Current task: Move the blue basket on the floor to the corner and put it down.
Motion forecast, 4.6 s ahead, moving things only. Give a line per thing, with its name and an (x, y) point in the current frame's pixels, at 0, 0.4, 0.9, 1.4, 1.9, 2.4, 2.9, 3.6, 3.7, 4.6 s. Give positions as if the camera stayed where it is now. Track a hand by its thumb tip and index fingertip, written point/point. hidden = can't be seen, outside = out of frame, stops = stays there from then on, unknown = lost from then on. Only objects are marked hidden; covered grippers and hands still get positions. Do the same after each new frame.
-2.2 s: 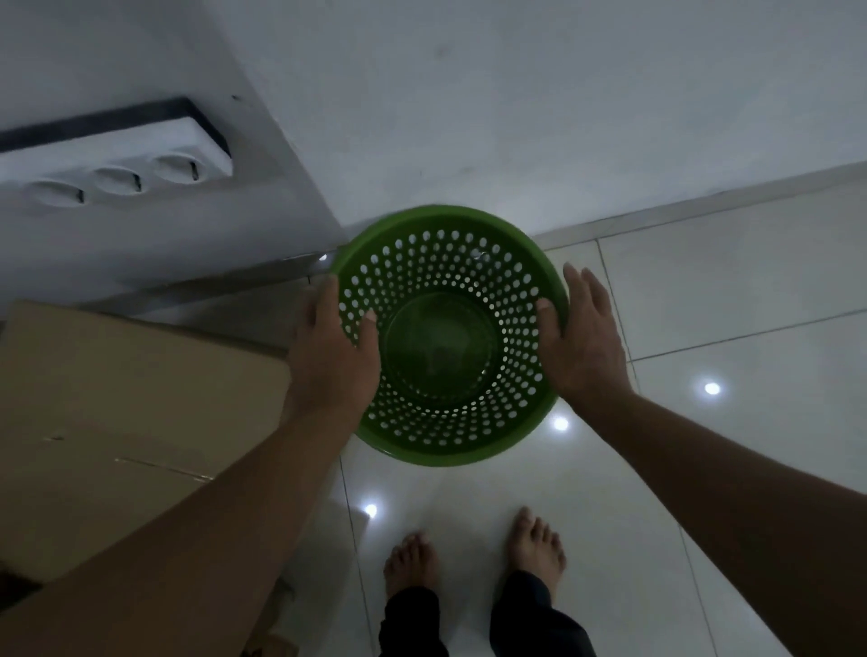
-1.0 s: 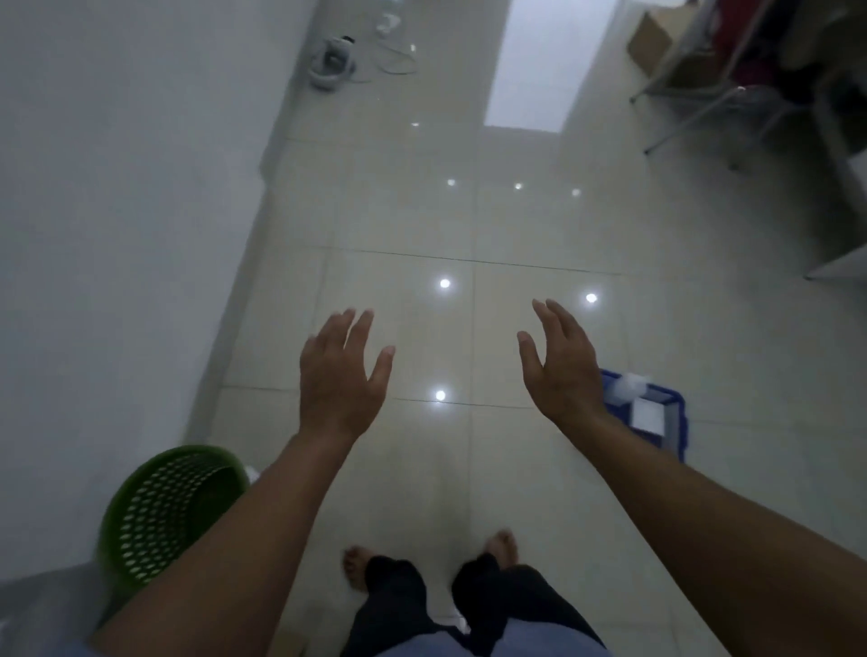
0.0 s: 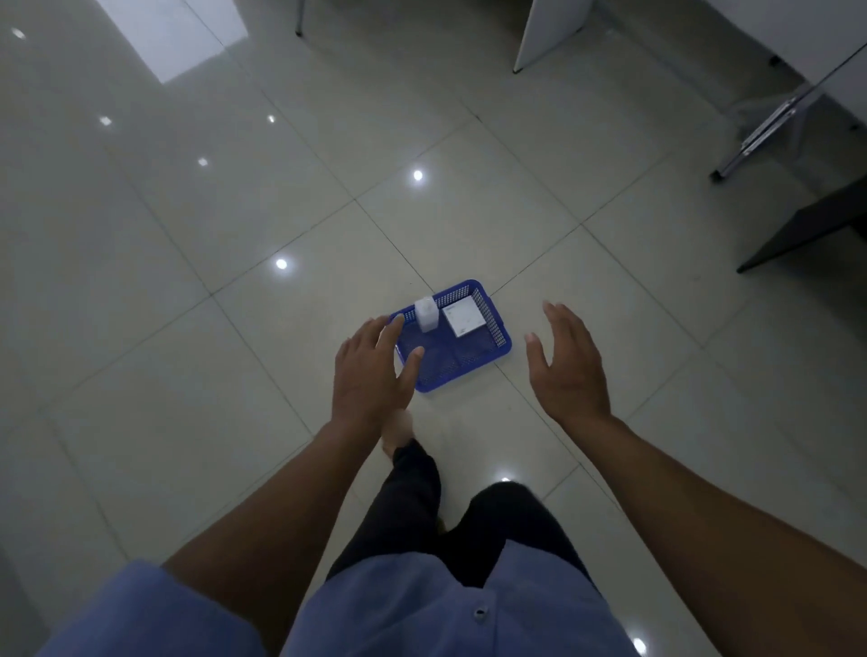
blue basket with bottle and small box: (450, 335) (450, 335) (450, 335) (449, 334) (444, 340) (380, 381) (287, 503) outside outside outside
left hand: (415, 348)/(394, 320) (437, 319)/(411, 302) (438, 329)/(419, 324) (409, 346)/(396, 343) (395, 361)/(387, 348) (334, 434)/(318, 432) (258, 611)/(236, 616) outside outside outside
right hand: (534, 336)/(549, 306) (534, 302)/(538, 279) (503, 305)/(509, 291) (481, 306)/(492, 294) (482, 299)/(481, 293) (405, 318)/(400, 318) (280, 410)/(272, 414) (119, 637)/(115, 637) (124, 653)/(119, 654) (204, 634)/(200, 637)

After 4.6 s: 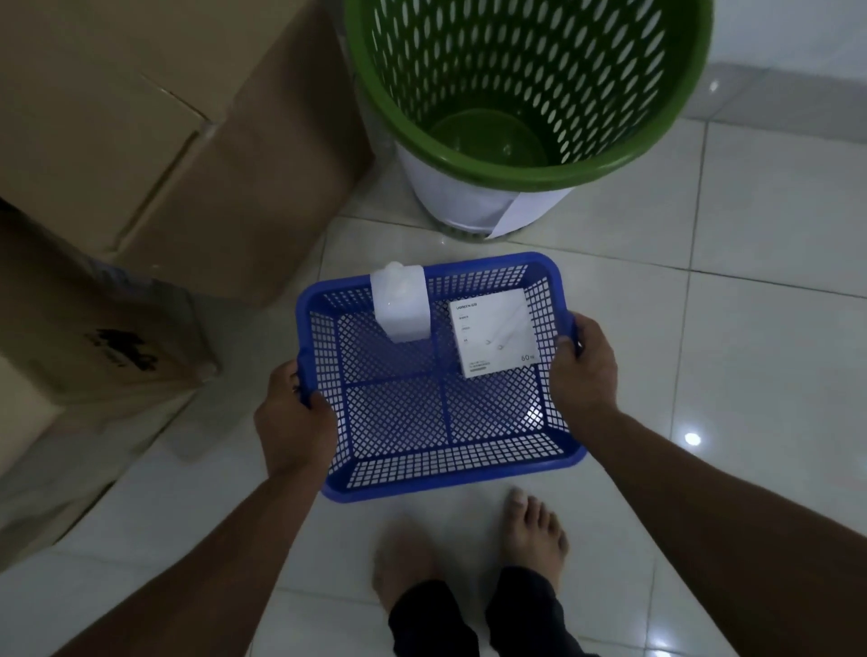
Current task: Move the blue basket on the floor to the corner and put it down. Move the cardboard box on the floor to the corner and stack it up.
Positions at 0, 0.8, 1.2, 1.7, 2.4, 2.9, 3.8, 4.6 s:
large plain brown cardboard box: (169, 129) (169, 129) (169, 129) (169, 129) (169, 129) (158, 86) outside outside
left hand: (313, 398)/(305, 367) (301, 379)/(249, 324) unknown
right hand: (567, 337)/(566, 319) (525, 325)/(555, 270) unknown

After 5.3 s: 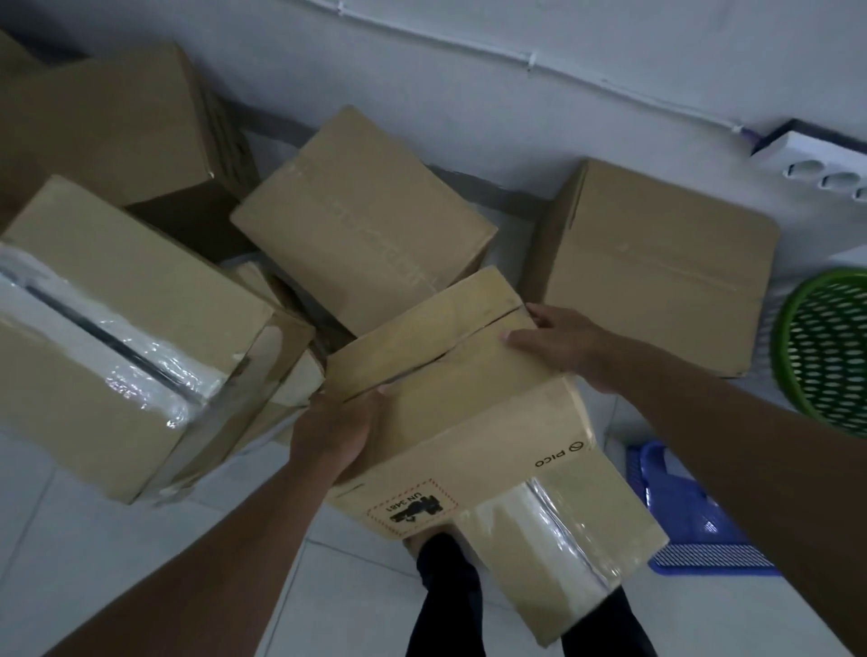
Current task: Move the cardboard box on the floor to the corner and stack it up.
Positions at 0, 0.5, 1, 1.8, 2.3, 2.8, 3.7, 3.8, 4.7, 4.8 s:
PICO cardboard box with shipping labels: (454, 400) (458, 381) (573, 349) (619, 276) (623, 268) (639, 250) (662, 245) stops
cardboard box with pale torn patch: (562, 542) (562, 542) (562, 542) (562, 542) (562, 542) (562, 542) (567, 525) (562, 523) (568, 535) (578, 541)
left hand: (385, 380)/(324, 390) (418, 381)/(340, 384) (586, 334)/(514, 295) (697, 255)/(655, 190) (718, 332)/(688, 233) (713, 330)/(693, 239) (526, 481)/(503, 431) (516, 470)/(494, 424) (520, 487)/(479, 432) (531, 497)/(477, 433)
right hand: (505, 335)/(504, 320) (547, 362)/(570, 333) (741, 376)/(787, 363) (800, 290)/(842, 275) (742, 343)/(775, 283) (757, 336)/(776, 278) (613, 575)/(678, 559) (602, 570)/(674, 560) (611, 555)/(684, 554) (635, 563)/(706, 558)

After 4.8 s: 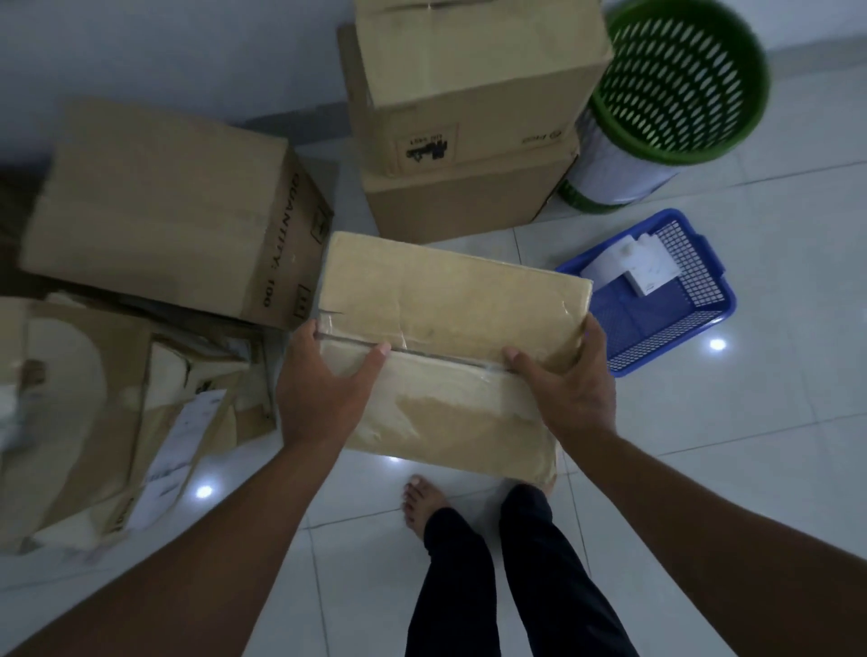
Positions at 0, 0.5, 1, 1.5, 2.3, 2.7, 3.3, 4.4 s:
cardboard box with pale torn patch: (450, 358) (454, 270) (484, 127) (473, 55) (450, 76) (451, 43) outside outside
left hand: (386, 342)/(321, 318) (303, 246)/(249, 245) outside outside outside outside (411, 291)/(350, 274) (372, 375)/(329, 386)
right hand: (508, 347)/(580, 313) (568, 205)/(678, 121) outside outside outside outside (500, 219)/(495, 174) (427, 320)/(450, 285)

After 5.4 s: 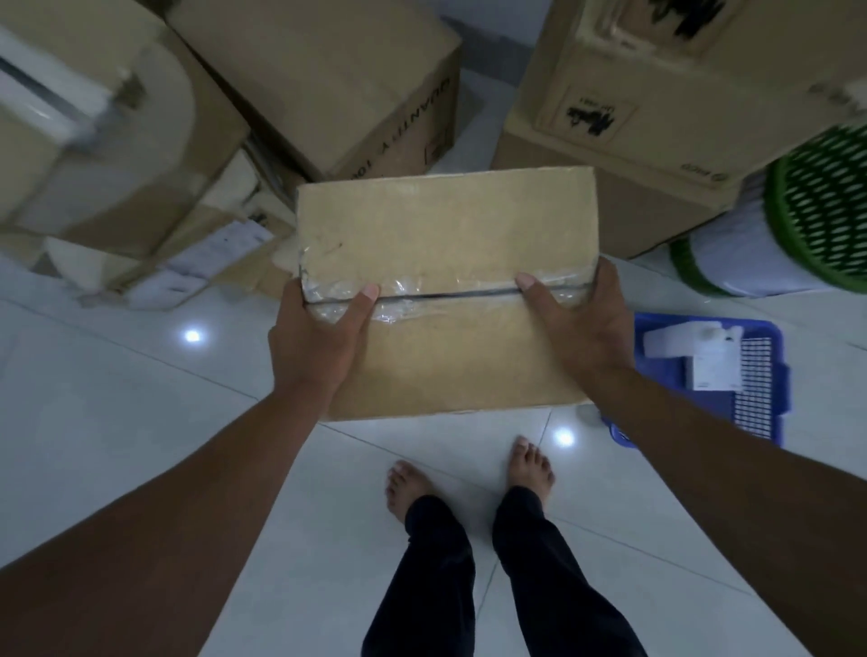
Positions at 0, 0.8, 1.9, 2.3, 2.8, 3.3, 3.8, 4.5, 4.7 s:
small cardboard box with clear tape: (450, 291) outside outside outside outside outside stops

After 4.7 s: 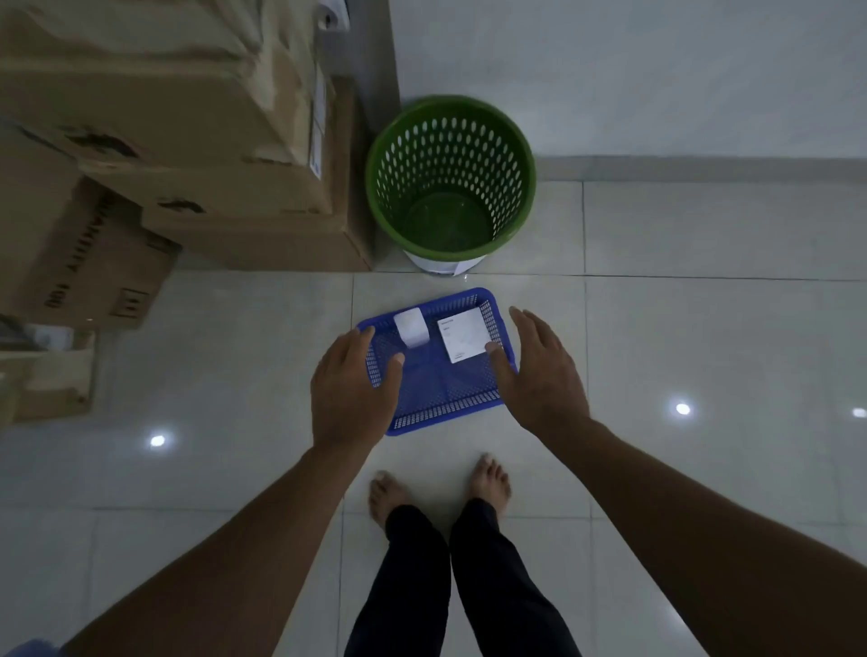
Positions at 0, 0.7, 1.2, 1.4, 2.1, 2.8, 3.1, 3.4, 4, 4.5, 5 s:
blue basket with bottle and small box: (436, 360) (436, 364) (433, 372) (427, 384) (270, 400) hidden hidden outside outside outside hidden
left hand: (395, 355)/(369, 331) (384, 360)/(352, 347) (357, 374)/(343, 356) (340, 385)/(321, 364) outside unknown
right hand: (493, 343)/(517, 309) (487, 336)/(511, 323) (502, 339)/(500, 340) (506, 344)/(505, 345) (543, 236)/(541, 246) unknown

